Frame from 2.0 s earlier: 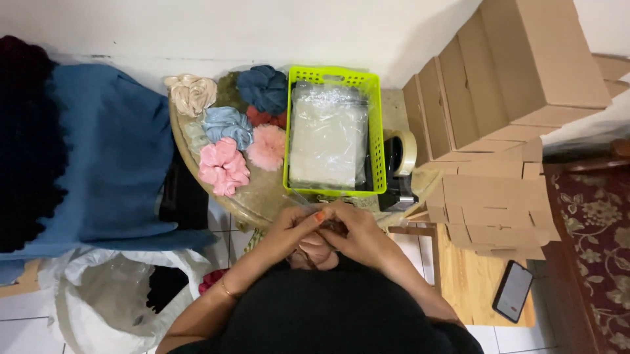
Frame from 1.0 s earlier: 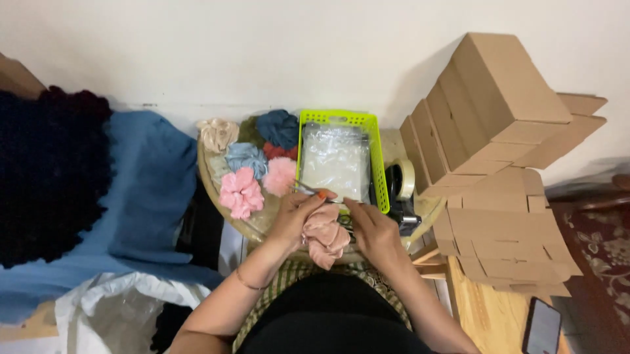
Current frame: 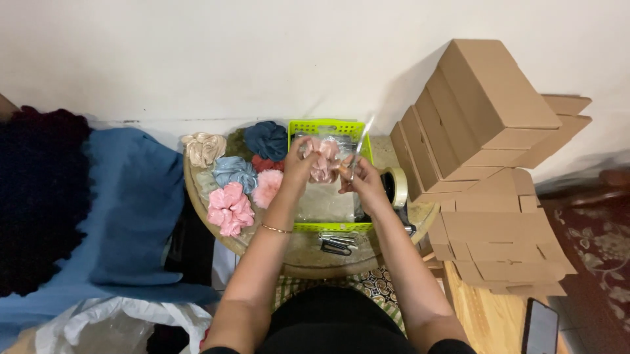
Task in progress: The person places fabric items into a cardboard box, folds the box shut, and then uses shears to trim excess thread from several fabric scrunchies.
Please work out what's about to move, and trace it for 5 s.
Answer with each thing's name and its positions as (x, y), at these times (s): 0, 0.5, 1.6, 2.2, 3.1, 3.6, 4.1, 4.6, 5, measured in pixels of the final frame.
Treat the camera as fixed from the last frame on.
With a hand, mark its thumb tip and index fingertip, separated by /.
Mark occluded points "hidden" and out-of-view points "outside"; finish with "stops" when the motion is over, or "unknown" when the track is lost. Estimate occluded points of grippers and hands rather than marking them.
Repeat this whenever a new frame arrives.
dusty pink satin scrunchie: (322, 159) (308, 150) (314, 150) (330, 173) (337, 168) (335, 176) (329, 178) (325, 183) (335, 178)
silver scissors: (356, 154) (317, 172) (324, 175) (347, 152) (361, 150) (351, 152) (343, 152) (332, 155) (313, 175)
black thread snips: (336, 249) (336, 249) (336, 249) (336, 249) (336, 249) (336, 249) (336, 249) (337, 245) (319, 202)
left hand: (318, 153)/(309, 135) (298, 159)/(287, 132) (297, 150)/(302, 139) (327, 165)/(324, 143) (335, 176)/(334, 151) (326, 195)/(335, 177) (326, 253)/(329, 252) (328, 250)/(331, 248) (320, 195)/(324, 192)
right hand: (340, 168)/(344, 162) (324, 201)/(324, 189) (329, 195)/(325, 185) (337, 170)/(342, 155) (345, 166)/(352, 157) (341, 170)/(347, 161) (339, 172)/(342, 162) (341, 179)/(337, 167) (329, 192)/(325, 178)

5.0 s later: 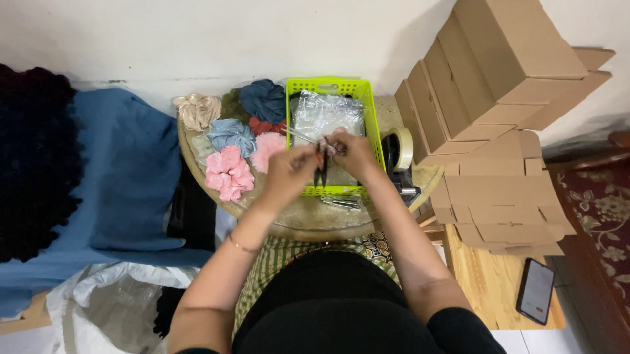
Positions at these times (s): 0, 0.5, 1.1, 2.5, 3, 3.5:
black thread snips: (321, 165) (325, 141) (343, 157) hidden hidden hidden
left hand: (322, 159)/(325, 156) (323, 137)/(322, 130) (326, 140)/(330, 150) (322, 147)/(324, 132) (329, 158)/(323, 144) (330, 161)/(323, 155)
right hand: (330, 158)/(326, 143) (326, 177)/(324, 150) (358, 145)/(355, 138) unknown

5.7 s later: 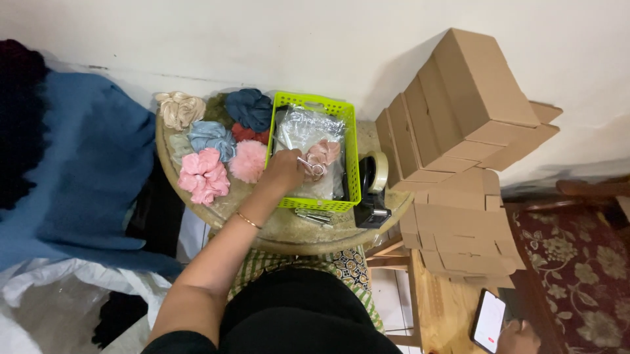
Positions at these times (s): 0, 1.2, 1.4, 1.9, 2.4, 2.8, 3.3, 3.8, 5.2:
dusty pink satin scrunchie: (321, 158) (332, 143) (335, 144) (310, 151) (311, 156) (305, 158) (324, 144) (303, 149) (304, 158)
silver scissors: (300, 159) (294, 148) (308, 150) (303, 146) (329, 154) (334, 163) (352, 151) (335, 165) (357, 146)
left hand: (298, 164)/(300, 169) (308, 163)/(310, 154) (306, 158)/(303, 139) (308, 148)/(305, 134) (301, 163)/(312, 142) (290, 145)/(302, 128) (306, 148)/(302, 134) (309, 145)/(300, 133) (299, 158)/(302, 126)
right hand: (518, 322)/(519, 326) (306, 161)/(311, 150) (311, 160)/(311, 154) (304, 160)/(302, 143) (327, 139)/(319, 139) (323, 141)/(319, 131) (343, 135)/(344, 129) (315, 145)/(314, 138) (365, 135)/(353, 133)

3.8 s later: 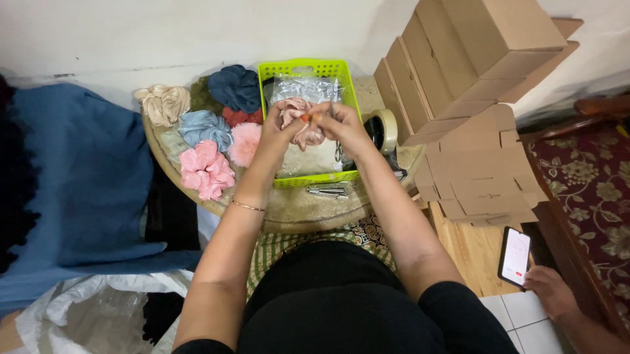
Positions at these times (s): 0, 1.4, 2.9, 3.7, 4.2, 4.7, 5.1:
dusty pink satin scrunchie: (300, 122) (303, 131) (297, 127) (300, 138) (318, 178) (308, 145) (312, 157)
silver scissors: (337, 133) (357, 107) (314, 125) (336, 141) (352, 180) (357, 163) (347, 184)
left hand: (305, 117)/(294, 106) (298, 133)/(294, 97) (281, 108)/(282, 121) (298, 143)/(299, 104) (313, 191)/(325, 134) (310, 166)/(308, 111) (313, 170)/(308, 116)
right hand: (312, 115)/(309, 108) (364, 93)/(350, 93) (339, 137)/(330, 124) (349, 169)/(343, 142) (381, 201)/(368, 175) (373, 197)/(367, 171) (372, 208)/(362, 182)

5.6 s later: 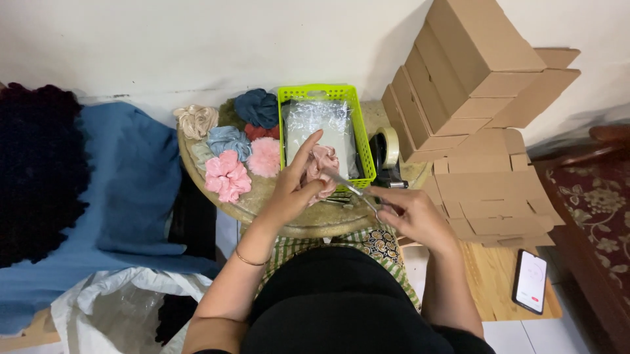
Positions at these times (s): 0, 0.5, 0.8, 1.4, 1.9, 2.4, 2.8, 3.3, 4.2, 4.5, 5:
silver scissors: (356, 191) (361, 198) (362, 198) (360, 201) (359, 208) (372, 204) (361, 199) (357, 212) (353, 203) (351, 198) (374, 183)
left hand: (319, 187)/(322, 135) (319, 192)/(317, 140) (318, 194)/(319, 144) (319, 198)/(317, 148) (317, 201)/(313, 140) (322, 193)/(313, 150) (320, 190)/(315, 144) (317, 190)/(308, 144) (316, 193)/(308, 152) (319, 194)/(318, 156) (318, 196)/(311, 152)
right hand: (378, 213)/(368, 191) (391, 222)/(378, 200) (390, 220)/(375, 198) (391, 225)/(377, 204) (390, 226)/(376, 206) (398, 231)/(385, 208) (389, 228)/(380, 204) (386, 240)/(374, 214) (379, 224)/(367, 201) (382, 225)/(372, 201) (382, 214)/(380, 188)

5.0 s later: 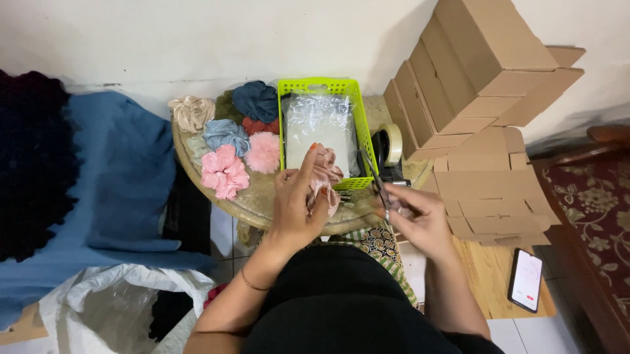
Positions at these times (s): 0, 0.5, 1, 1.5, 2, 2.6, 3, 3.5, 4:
dusty pink satin scrunchie: (325, 180) (331, 180) (334, 181) (334, 191) (323, 178) (328, 181) (336, 182) (315, 180) (310, 177)
silver scissors: (378, 183) (338, 173) (374, 169) (354, 170) (352, 209) (358, 190) (344, 209) (473, 234) (448, 255)
left hand: (320, 196)/(314, 151) (333, 197)/(317, 148) (332, 189)/(323, 138) (333, 200)/(334, 157) (320, 188)/(306, 135) (327, 202)/(313, 151) (337, 202)/(322, 153) (313, 189)/(301, 153) (311, 190)/(303, 153)
right hand: (385, 215)/(384, 189) (342, 180)/(338, 165) (350, 184)/(352, 166) (357, 178)/(356, 162) (368, 238)/(362, 210) (339, 195)/(349, 177) (340, 209)/(329, 197) (455, 230)/(456, 228) (434, 255)/(431, 257)

